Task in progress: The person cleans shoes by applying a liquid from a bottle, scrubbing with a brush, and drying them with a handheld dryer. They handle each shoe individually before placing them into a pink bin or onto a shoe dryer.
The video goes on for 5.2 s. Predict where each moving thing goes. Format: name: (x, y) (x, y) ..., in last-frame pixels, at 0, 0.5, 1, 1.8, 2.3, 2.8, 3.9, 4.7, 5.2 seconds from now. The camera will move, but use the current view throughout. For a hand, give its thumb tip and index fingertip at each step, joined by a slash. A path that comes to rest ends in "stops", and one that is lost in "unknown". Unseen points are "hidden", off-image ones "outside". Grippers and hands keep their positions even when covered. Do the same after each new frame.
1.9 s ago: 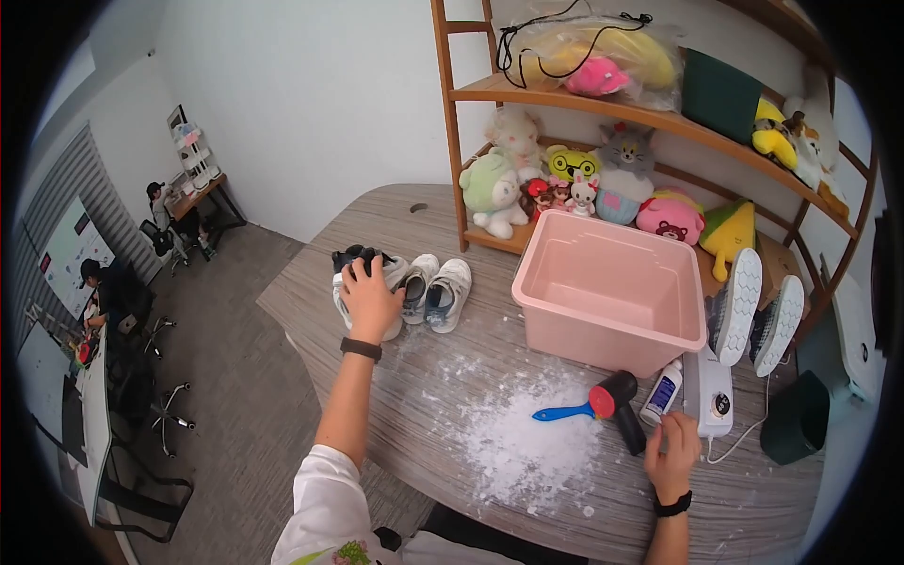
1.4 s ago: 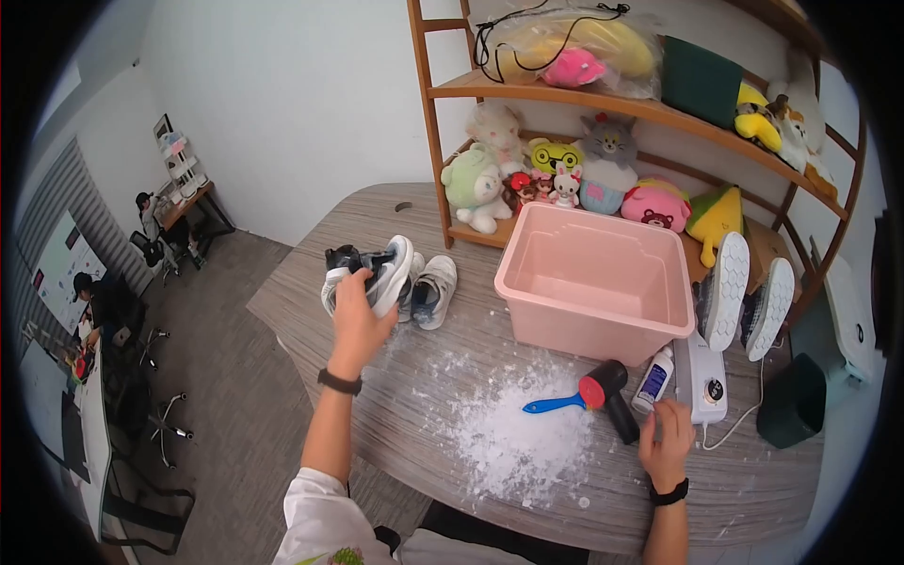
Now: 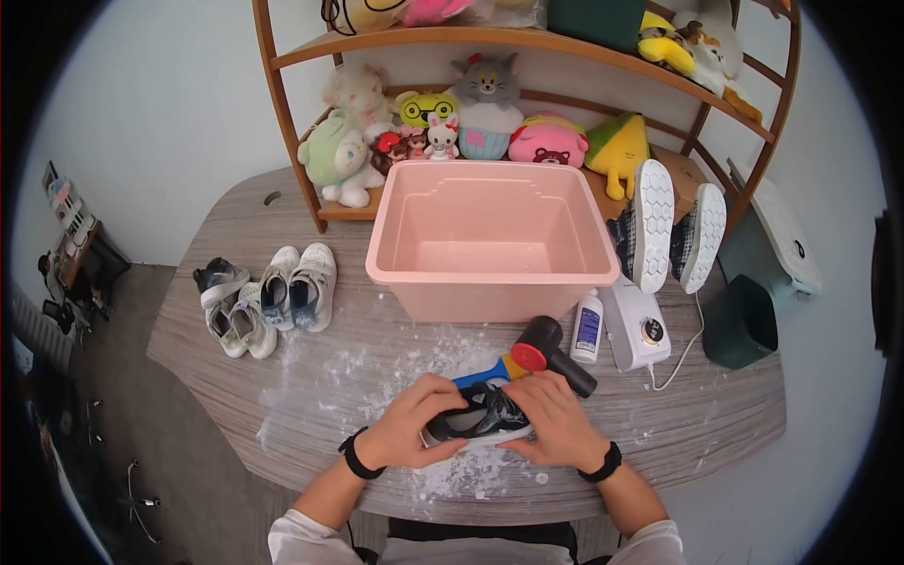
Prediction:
dark grey sneaker with white sole: (480, 415) (479, 426) (480, 425) (480, 411) (478, 413) (482, 427) (477, 399) (469, 393) (468, 394)
blue-handled brush: (494, 373) (494, 373) (494, 373) (494, 373) (494, 373) (491, 374) (585, 347) (556, 379) (547, 383)
left hand: (462, 443)/(466, 403) (459, 428)/(475, 399) (462, 432)/(469, 401) (466, 438)/(466, 387) (465, 441)/(469, 388) (459, 446)/(469, 401) (456, 425)/(455, 378) (442, 424)/(444, 392) (441, 423)/(444, 391)
right hand: (503, 446)/(507, 390) (505, 448)/(495, 408) (499, 454)/(500, 396) (495, 445)/(508, 386) (498, 444)/(509, 388) (505, 386)/(491, 372) (574, 348)/(581, 341) (561, 375)/(561, 369) (558, 377)/(556, 372)

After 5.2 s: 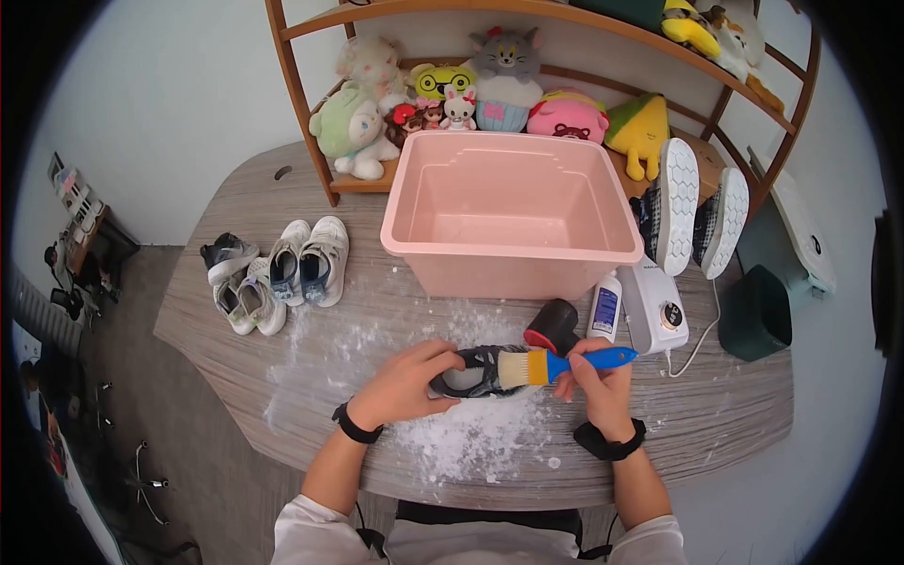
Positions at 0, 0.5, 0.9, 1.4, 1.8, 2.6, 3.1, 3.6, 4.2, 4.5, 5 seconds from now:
dark grey sneaker with white sole: (483, 373) (485, 372) (485, 368) (481, 361) (479, 362) (469, 358) (464, 361) (466, 360) (447, 361) (453, 365) (469, 364)
blue-handled brush: (564, 364) (583, 363) (591, 356) (570, 366) (561, 374) (581, 353) (548, 382) (555, 383) (556, 381) (561, 372) (583, 358)
left hand: (454, 403)/(458, 369) (455, 403)/(460, 368) (459, 402)/(459, 361) (462, 393)/(451, 348) (459, 392)/(449, 347) (454, 408)/(452, 340) (459, 411)/(465, 359) (466, 406)/(473, 359) (462, 406)/(481, 370) (463, 408)/(488, 356) (447, 387)/(452, 329)
right hand: (577, 358)/(575, 353) (594, 353)/(595, 353) (598, 347)/(598, 347) (576, 364)/(578, 356) (571, 379)/(574, 363) (590, 352)/(590, 344) (563, 387)/(561, 371) (574, 381)/(572, 368) (575, 378)/(573, 367) (573, 366)/(571, 358) (589, 352)/(589, 348)

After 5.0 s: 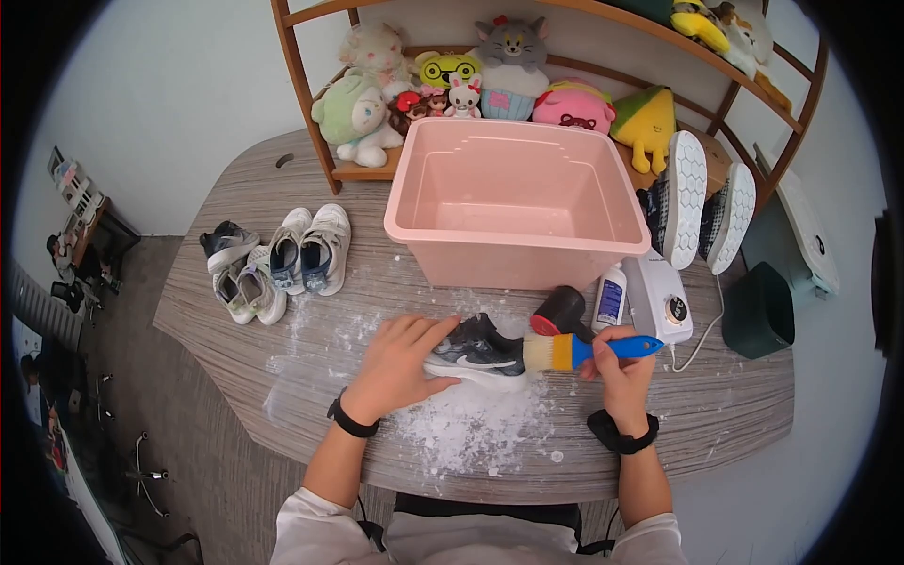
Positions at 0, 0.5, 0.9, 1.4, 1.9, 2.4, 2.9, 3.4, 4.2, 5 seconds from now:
dark grey sneaker with white sole: (473, 355) (478, 352) (481, 347) (480, 344) (486, 343) (494, 348) (506, 364) (503, 379) (496, 362) (489, 347)
blue-handled brush: (589, 350) (577, 357) (586, 349) (563, 380) (581, 369) (563, 377) (553, 387) (569, 381) (597, 369) (580, 380)
left hand: (450, 378)/(456, 318) (453, 384)/(468, 335) (458, 371)/(450, 334) (453, 367)/(447, 339) (456, 368)/(448, 326) (471, 391)/(462, 335) (478, 409)/(480, 355) (474, 405)/(482, 368) (465, 388)/(468, 344) (455, 371)/(451, 333)
right hand: (595, 344)/(595, 341) (585, 356)/(588, 347) (594, 342)/(594, 339) (568, 383)/(574, 376) (583, 373)/(588, 367) (569, 386)/(576, 372) (563, 391)/(566, 378) (593, 375)/(593, 370) (607, 365)/(607, 361) (586, 377)/(590, 373)

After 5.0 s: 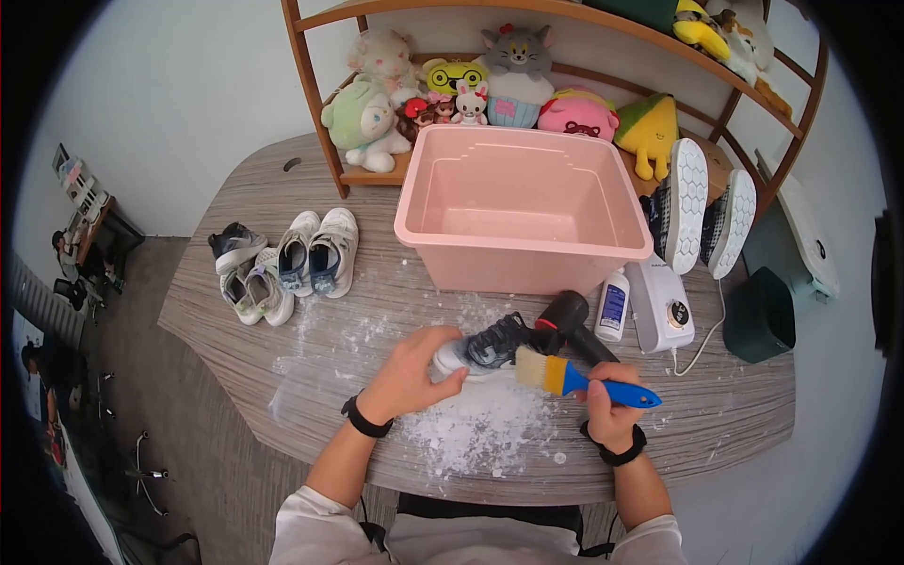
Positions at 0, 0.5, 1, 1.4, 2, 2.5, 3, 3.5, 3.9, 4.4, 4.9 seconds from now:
dark grey sneaker with white sole: (494, 349) (499, 349) (494, 358) (488, 364) (489, 367) (492, 375) (489, 385) (485, 377) (484, 373) (496, 356) (492, 358)
blue-handled brush: (583, 381) (613, 363) (617, 363) (615, 362) (620, 367) (660, 343) (622, 322) (616, 323) (611, 323) (622, 317) (622, 317)
white bottle with blue label: (613, 305) (613, 305) (613, 305) (613, 305) (613, 305) (613, 305) (613, 305) (613, 305) (613, 305) (628, 302) (636, 301)
left hand: (461, 373)/(458, 335) (455, 370)/(456, 338) (447, 377)/(459, 340) (441, 376)/(460, 342) (481, 385)/(476, 349) (481, 384)/(485, 347) (472, 387)/(499, 377) (479, 408)/(486, 401) (497, 432)/(484, 409) (480, 410)/(474, 395) (464, 399)/(457, 382)
right hand: (589, 379)/(593, 375) (610, 355)/(611, 356) (620, 349)/(615, 351) (618, 343)/(612, 347) (606, 350)/(603, 356) (644, 339)/(644, 341) (610, 341)/(603, 314) (608, 340)/(596, 316) (608, 337)/(601, 309) (609, 334)/(626, 302) (620, 326)/(639, 303)

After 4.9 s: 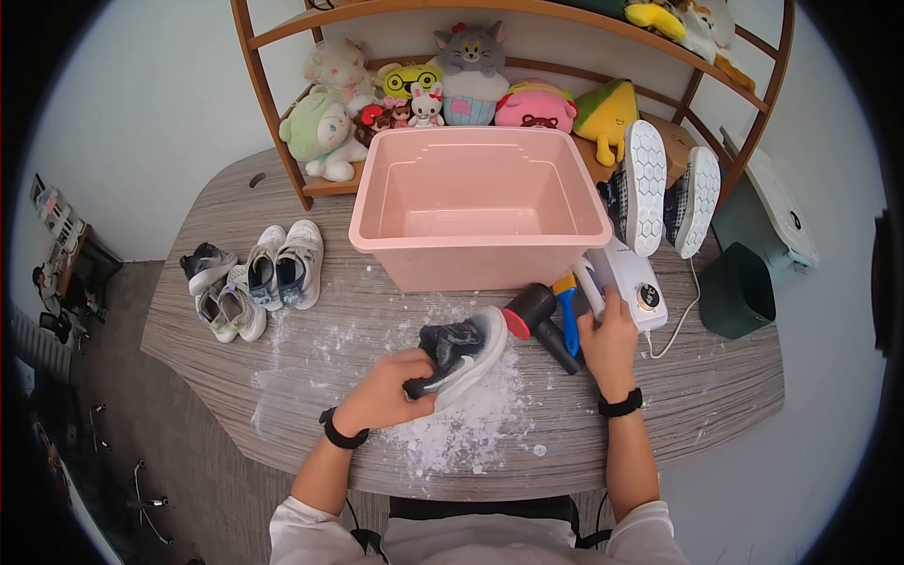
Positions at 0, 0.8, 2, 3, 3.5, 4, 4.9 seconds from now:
white bottle with blue label: (589, 288) (606, 320) (560, 330) (534, 340) (538, 353) (573, 353) (536, 370)
left hand: (434, 398)/(426, 382) (439, 398)/(412, 391) (449, 402)/(412, 398) (448, 398)/(413, 396) (450, 391)/(416, 394) (439, 396)/(434, 380) (446, 399)/(438, 377)
right hand: (588, 314)/(606, 289) (613, 317)/(634, 301) (536, 339)/(549, 319) (528, 343)/(541, 325) (523, 353)/(535, 331) (536, 341)/(546, 323) (519, 372)/(532, 344)

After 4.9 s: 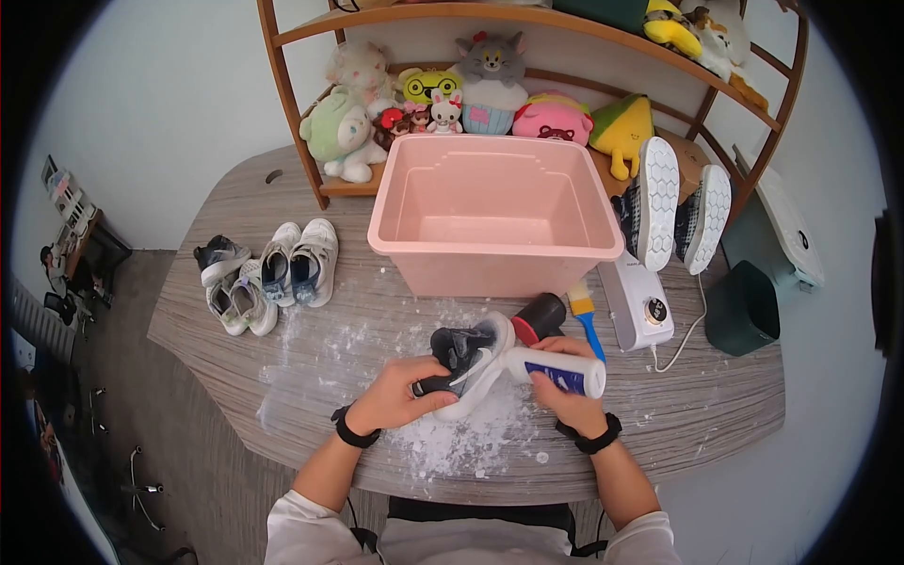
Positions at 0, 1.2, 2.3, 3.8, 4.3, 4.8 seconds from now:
dark grey sneaker with white sole: (468, 362) (464, 360) (460, 360) (438, 347) (429, 349) (427, 351)
white bottle with blue label: (557, 371) (547, 375) (549, 379) (544, 398) (534, 400) (519, 397)
left hand: (454, 402)/(448, 380) (455, 405)/(447, 380) (446, 404)/(447, 372) (464, 404)/(446, 379) (465, 401)/(448, 371) (401, 375)/(425, 366)
right hand: (528, 379)/(541, 352) (519, 386)/(529, 353) (521, 391)/(529, 359) (515, 410)/(522, 376) (505, 413)/(510, 380) (494, 409)/(497, 379)

